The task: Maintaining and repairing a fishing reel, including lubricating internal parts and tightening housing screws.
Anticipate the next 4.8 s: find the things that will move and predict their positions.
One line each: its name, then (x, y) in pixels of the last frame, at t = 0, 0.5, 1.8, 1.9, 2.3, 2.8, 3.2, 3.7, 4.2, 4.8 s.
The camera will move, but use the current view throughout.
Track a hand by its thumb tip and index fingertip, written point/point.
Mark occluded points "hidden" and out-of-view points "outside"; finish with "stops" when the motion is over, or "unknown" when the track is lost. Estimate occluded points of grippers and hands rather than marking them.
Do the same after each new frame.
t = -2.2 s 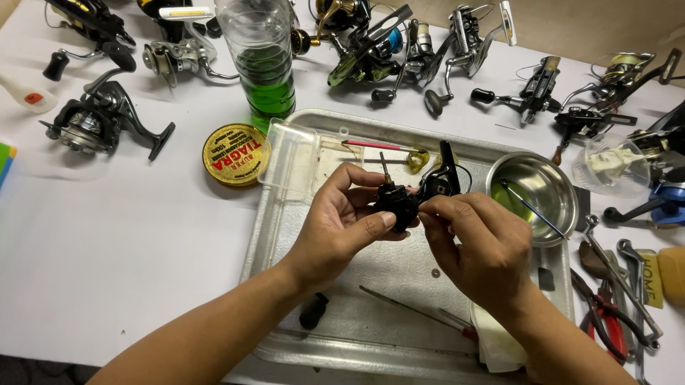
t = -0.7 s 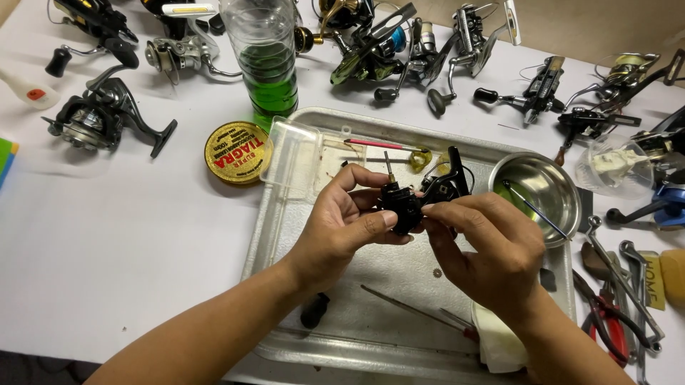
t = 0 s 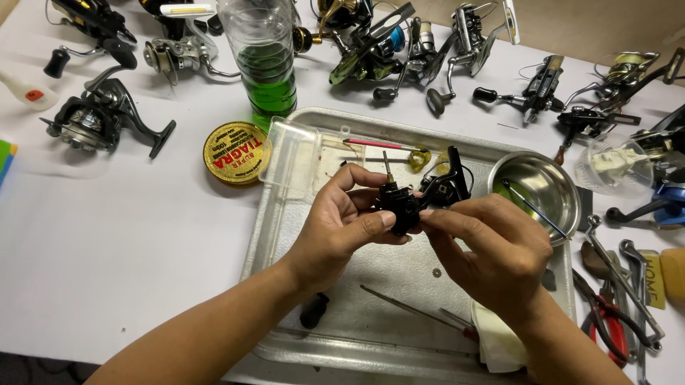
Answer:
black fishing reel body: (402, 207) (405, 208) (412, 224) (413, 223) (413, 218) (397, 206) (401, 210) (402, 212) (411, 219) (411, 224)
left hand: (392, 219)/(387, 188) (395, 224)/(384, 194) (400, 244)/(387, 208) (401, 243)/(388, 207) (400, 236)/(390, 201) (382, 215)/(374, 184) (387, 221)/(379, 189) (390, 227)/(383, 194) (400, 236)/(391, 202) (400, 235)/(394, 203)
right hand: (428, 216)/(427, 215) (436, 214)/(437, 219) (434, 233)/(439, 224) (435, 235)/(441, 225) (434, 235)/(441, 220) (483, 251)/(480, 248) (438, 244)/(444, 242) (417, 231)/(427, 231) (453, 246)/(455, 250) (430, 237)/(436, 235)

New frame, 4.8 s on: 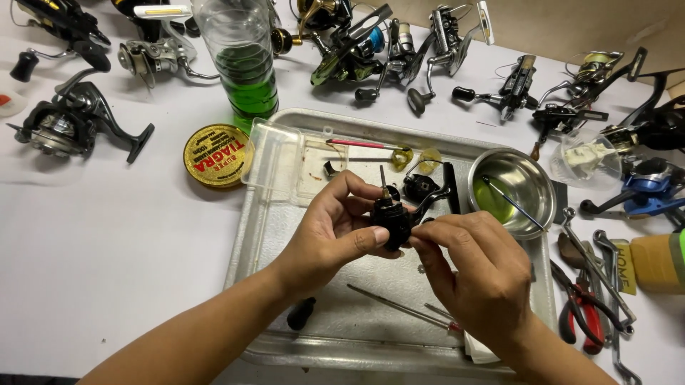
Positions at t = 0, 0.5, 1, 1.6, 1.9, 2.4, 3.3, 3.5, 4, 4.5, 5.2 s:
black fishing reel body: (395, 222) (401, 230) (407, 236) (409, 239) (409, 241) (404, 234) (391, 214) (392, 215) (395, 222) (389, 213) (389, 218)
long screwdriver with red and clear handle: (420, 314) (420, 314) (420, 314) (420, 314) (420, 314) (420, 314) (419, 314) (419, 315) (423, 319) (573, 289) (538, 275)
left hand: (384, 234)/(378, 203) (391, 244)/(382, 212) (402, 258)/(391, 223) (401, 262)/(393, 229) (401, 265)/(390, 230) (393, 252)/(382, 217) (380, 228)/(373, 193) (381, 229)/(372, 194) (384, 232)/(378, 201) (380, 223)/(377, 194) (378, 226)/(377, 196)
right hand: (413, 235)/(419, 232) (426, 239)/(429, 239) (425, 247)/(429, 247) (426, 253)/(433, 249) (427, 253)/(436, 250) (424, 247)/(430, 240) (458, 335)/(463, 326) (455, 330)/(474, 328) (457, 324)/(465, 324) (533, 332)/(516, 326) (598, 300)/(600, 277)

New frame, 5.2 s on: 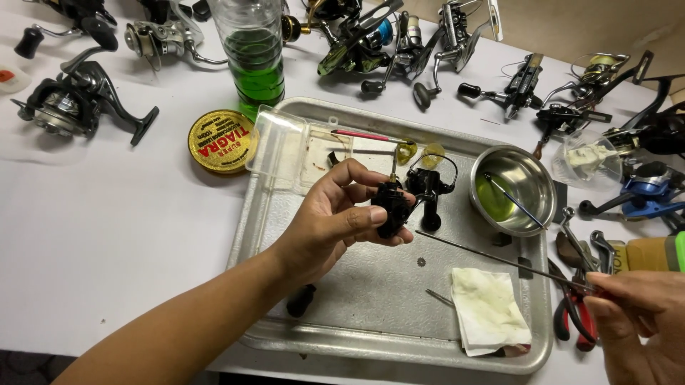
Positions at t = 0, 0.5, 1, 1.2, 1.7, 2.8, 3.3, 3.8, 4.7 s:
black fishing reel body: (393, 209) (397, 212) (397, 215) (398, 215) (400, 215) (402, 211) (406, 216) (403, 212) (402, 212)
long screwdriver with red and clear handle: (535, 272) (528, 268) (526, 271) (527, 273) (531, 275) (524, 269) (520, 277) (522, 277) (505, 279)
left hand: (381, 216)/(381, 187) (384, 221)/(383, 196) (385, 225)/(383, 198) (386, 225)/(384, 198) (392, 229)/(385, 202) (396, 231)/(386, 199) (400, 239)/(394, 207) (396, 234)/(388, 201) (393, 229)/(388, 198)
right hand: (593, 296)/(596, 275) (582, 292)/(587, 268) (584, 296)/(590, 273) (579, 293)/(584, 274) (582, 302)/(598, 279) (559, 295)/(581, 278) (575, 297)/(574, 297) (546, 300)/(575, 284) (536, 312)/(542, 290)

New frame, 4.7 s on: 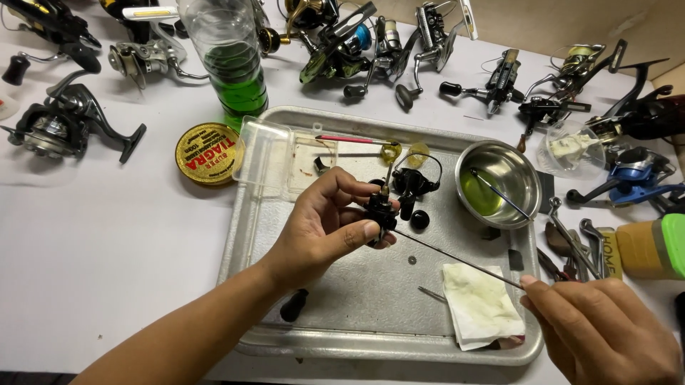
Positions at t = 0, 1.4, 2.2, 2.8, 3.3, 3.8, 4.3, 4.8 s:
black fishing reel body: (383, 213) (391, 208) (396, 219) (400, 226) (399, 221) (400, 224) (389, 206) (391, 214)
long screwdriver with red and clear handle: (487, 273) (461, 271) (454, 270) (451, 278) (453, 269) (457, 285) (447, 259) (451, 266)
left hand: (374, 230)/(369, 200) (381, 227)/(383, 199) (388, 238)/(391, 213) (389, 244)/(397, 220) (392, 240)/(396, 214) (393, 243)/(401, 218) (378, 222)/(377, 200) (379, 227)/(376, 212)
right hand: (521, 303)/(525, 282) (489, 295)/(470, 280) (480, 302)/(470, 277) (469, 308)/(461, 283) (482, 294)/(462, 269) (473, 302)/(447, 277) (470, 289)/(457, 258) (475, 291)/(457, 277)

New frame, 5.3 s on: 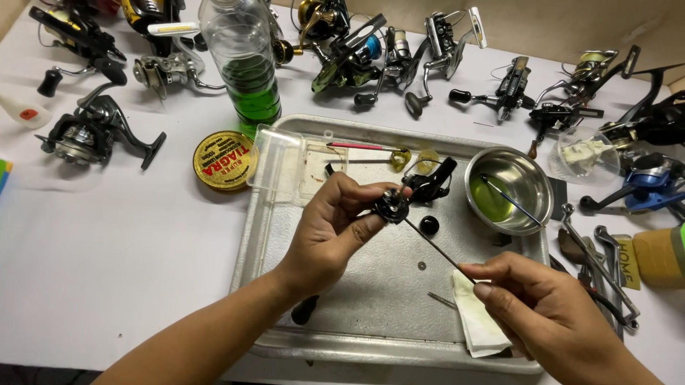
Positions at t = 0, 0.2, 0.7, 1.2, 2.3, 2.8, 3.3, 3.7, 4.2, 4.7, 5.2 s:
black fishing reel body: (394, 205) (373, 187) (369, 186) (368, 188) (281, 127) (283, 127) (324, 149) (368, 180) (382, 198) (403, 223) (403, 229)
long screwdriver with red and clear handle: (458, 267) (461, 271) (436, 313) (430, 314) (441, 316) stops
small metallic reel rear cover: (331, 169) (331, 169) (331, 169) (331, 169) (331, 169) (370, 187) (416, 208) (460, 228) (468, 238) (435, 256) (439, 258)
left hand: (381, 221)/(375, 203) (354, 195)/(355, 174) (349, 188)/(345, 172) (348, 191)/(344, 170) (288, 151)/(247, 144) (292, 151)/(251, 145) (320, 166)/(283, 151) (365, 203)/(327, 168) (375, 217)/(349, 175) (396, 247)/(372, 192) (404, 255)/(376, 196)
right hand: (479, 290)/(456, 278) (488, 300)/(464, 271) (458, 323)/(445, 309) (440, 318)/(436, 312) (395, 201)/(390, 195) (320, 160)/(347, 182) (400, 201)/(381, 195) (441, 238)/(451, 226) (458, 255)/(460, 232) (442, 258)/(436, 258) (438, 269)/(439, 248)

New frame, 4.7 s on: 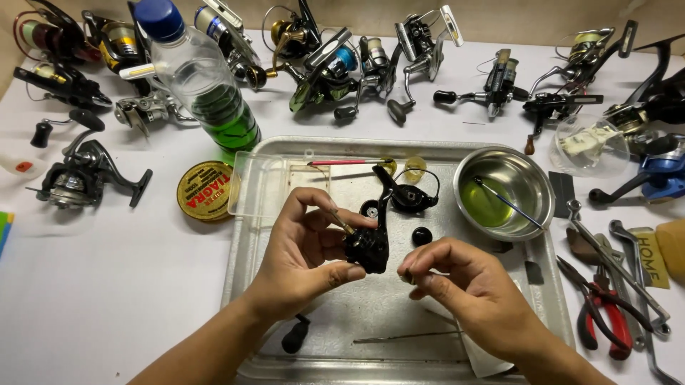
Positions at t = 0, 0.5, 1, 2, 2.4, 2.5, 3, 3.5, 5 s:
black fishing reel body: (368, 246) (371, 251) (382, 269) (388, 278) (389, 278) (389, 277) (366, 268) (268, 194) (295, 214)
small metallic reel rear cover: (409, 276) (415, 278) (408, 282) (406, 292) (406, 291) (406, 290) (381, 287) (267, 202) (276, 228)
left hand: (362, 272)/(334, 216) (373, 279)/(343, 217) (383, 296)/(359, 231) (385, 305)/(362, 269) (385, 301)/(366, 270) (387, 303)/(364, 268) (379, 302)/(342, 248) (283, 212)/(217, 179) (295, 232)/(264, 189)
right hand: (419, 276)/(414, 276) (416, 288)/(418, 265) (410, 293)/(411, 286) (409, 300)/(415, 272) (407, 298)/(413, 266) (408, 298)/(410, 262) (403, 295)/(398, 269) (333, 200)/(335, 201) (377, 216)/(381, 216)

